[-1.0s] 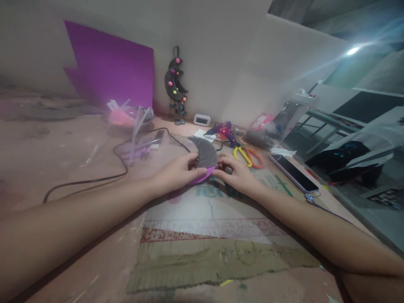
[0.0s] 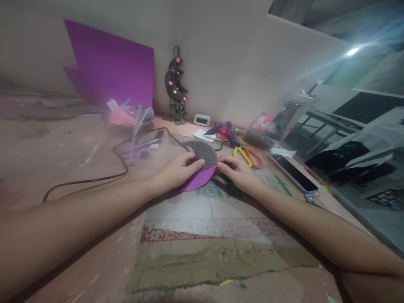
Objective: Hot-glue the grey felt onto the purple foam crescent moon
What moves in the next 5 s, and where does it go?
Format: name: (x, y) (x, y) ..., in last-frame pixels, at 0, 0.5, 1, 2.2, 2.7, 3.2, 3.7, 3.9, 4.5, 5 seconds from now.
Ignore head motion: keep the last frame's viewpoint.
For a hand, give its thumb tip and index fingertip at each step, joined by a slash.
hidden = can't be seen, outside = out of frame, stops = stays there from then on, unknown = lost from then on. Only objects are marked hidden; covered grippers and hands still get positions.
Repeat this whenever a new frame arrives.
long translucent glue stick: hidden hidden hidden hidden hidden (142, 115) (131, 79) (190, 82) (276, 85) (266, 111)
left hand: (206, 162)/(205, 166) (207, 163)/(206, 169) (204, 159)/(201, 166) (196, 167)/(193, 175) (148, 107)/(141, 112) (144, 126)/(138, 122) (129, 84)/(130, 83) (157, 91)/(158, 87) (224, 111)/(224, 108) (228, 129)/(231, 122)
right hand: (215, 165)/(215, 170) (216, 164)/(215, 168) (217, 163)/(218, 169) (222, 159)/(230, 168) (219, 164)/(230, 172) (218, 164)/(228, 173) (219, 163)/(226, 173) (222, 157)/(218, 154) (254, 91)/(250, 101) (250, 112)/(251, 116)

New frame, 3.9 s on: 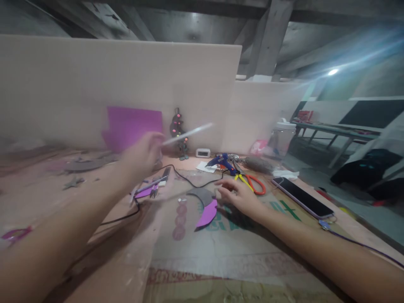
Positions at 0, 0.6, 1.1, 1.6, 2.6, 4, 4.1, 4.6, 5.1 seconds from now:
blue hot glue gun: (221, 162) (221, 162) (226, 161) (225, 164) (225, 164) (220, 164) (220, 164) (234, 149) (240, 159)
long translucent glue stick: (184, 136) (250, 125) (252, 142) (253, 143) (251, 147) (251, 153) (251, 154) (280, 154) (299, 175)
left hand: (161, 147)/(162, 142) (215, 148)/(216, 145) (225, 160)/(227, 153) (225, 161)/(226, 158) (225, 161)/(225, 158) (200, 184)/(201, 185) (200, 184)/(201, 181) (207, 196)/(206, 189) (209, 202)/(207, 192)
right hand: (219, 189)/(216, 186) (235, 131)/(235, 138) (239, 144)/(241, 147) (240, 148)/(241, 151) (234, 151)/(236, 160) (222, 171)/(224, 165) (223, 171)/(224, 165) (230, 156)/(232, 162) (230, 165)/(231, 167)

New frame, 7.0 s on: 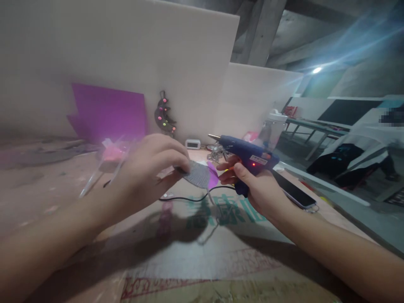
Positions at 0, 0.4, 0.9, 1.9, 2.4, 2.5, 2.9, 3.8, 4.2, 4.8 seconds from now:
purple crescent moon with grey covering: (201, 175) (185, 156) (187, 157) (187, 158) (187, 158) (187, 158) (187, 158) (188, 162) (187, 165) (188, 167)
blue hot glue gun: (247, 154) (249, 159) (230, 172) (231, 173) (231, 172) (232, 171) (233, 170) (235, 165) (236, 163) (237, 156)
long translucent glue stick: (308, 181) (329, 174) (312, 182) (313, 182) (313, 181) (314, 181) (315, 179) (318, 173) (318, 173) (314, 167)
grey yarn strand: (211, 215) (191, 180) (190, 184) (191, 184) (191, 184) (191, 184) (190, 184) (188, 186) (187, 188) (186, 189)
left hand: (184, 169)/(186, 172) (168, 157)/(169, 161) (166, 157)/(166, 163) (166, 156)/(167, 163) (165, 156)/(165, 163) (165, 156)/(165, 163) (165, 157)/(165, 163) (168, 157)/(166, 163) (167, 157)/(167, 164) (169, 159)/(170, 164)
right hand: (235, 163)/(227, 162) (233, 171)/(228, 175) (222, 182)/(226, 188) (220, 182)/(216, 168) (219, 184)/(218, 175) (221, 182)/(220, 168) unknown

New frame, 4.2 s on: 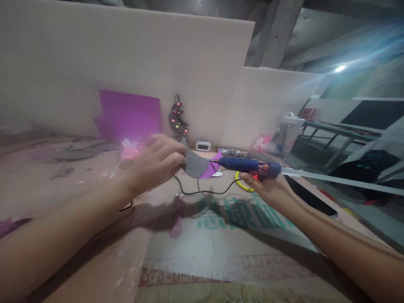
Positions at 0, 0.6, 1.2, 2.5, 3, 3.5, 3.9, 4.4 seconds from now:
purple crescent moon with grey covering: (202, 166) (203, 168) (215, 202) (214, 195) (214, 197) (211, 183) (209, 176) (211, 183)
blue hot glue gun: (249, 167) (249, 160) (224, 148) (213, 147) (209, 152) (213, 156) stops
long translucent glue stick: (340, 180) (334, 174) (278, 145) (247, 139) (236, 140) stops
grey yarn strand: (199, 188) (198, 189) (215, 221) (212, 215) (212, 215) (214, 206) (220, 200) (221, 200)
left hand: (182, 158)/(182, 164) (183, 160)/(185, 164) (198, 195)/(201, 195) (196, 193)/(201, 191) (195, 192)/(200, 190) (197, 182)/(201, 180) (197, 180)/(200, 178) (204, 190)/(206, 176)
right hand: (238, 173)/(237, 167) (243, 163)/(244, 179) (223, 154)/(225, 154) (212, 154)/(214, 155) (212, 158)/(214, 156) (226, 174)/(223, 172) (223, 188)/(224, 185) (226, 185)/(225, 189)

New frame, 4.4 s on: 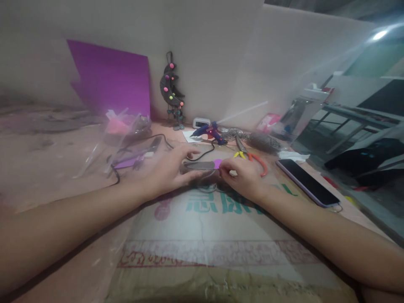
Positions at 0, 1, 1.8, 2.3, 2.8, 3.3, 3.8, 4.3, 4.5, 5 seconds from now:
purple crescent moon with grey covering: (206, 165) (200, 146) (206, 153) (211, 160) (192, 142) (190, 140) (198, 147) (201, 151) (202, 151) (201, 147)
grey yarn strand: (215, 183) (207, 176) (206, 186) (205, 184) (207, 179) (218, 181) (223, 169) (230, 149) (224, 157) (203, 183)
left hand: (197, 172)/(200, 157) (195, 160)/(196, 157) (191, 151)/(187, 150) (198, 161)/(196, 169) (187, 147)/(186, 154) (181, 145)/(192, 153) (187, 150)/(190, 158) (191, 152)/(192, 158) (192, 152)/(186, 161) (198, 161)/(192, 170)
right hand: (222, 168)/(221, 172) (209, 178)/(206, 180) (222, 157)/(222, 168) (222, 155)/(225, 170) (211, 195)/(209, 179) (241, 187)/(241, 189) (251, 165)/(251, 167) (244, 159)/(241, 156) (218, 170)/(218, 168) (204, 190)/(205, 192)

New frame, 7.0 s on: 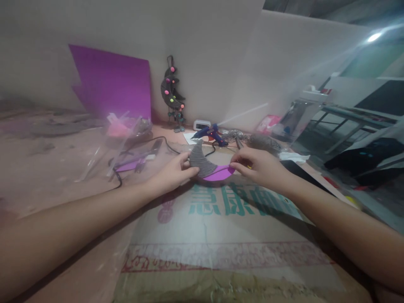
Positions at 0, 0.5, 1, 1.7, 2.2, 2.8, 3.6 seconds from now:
grey yarn strand: (224, 167) (226, 171) (223, 152) hidden hidden hidden hidden
left hand: (202, 169)/(205, 157) (204, 176)/(208, 162) (201, 169)/(203, 153) (206, 182)/(201, 171) (206, 181)/(203, 174) stops
right hand: (233, 166)/(233, 166) (231, 167)/(229, 169) (236, 156)/(234, 150) (222, 182)/(220, 182) stops

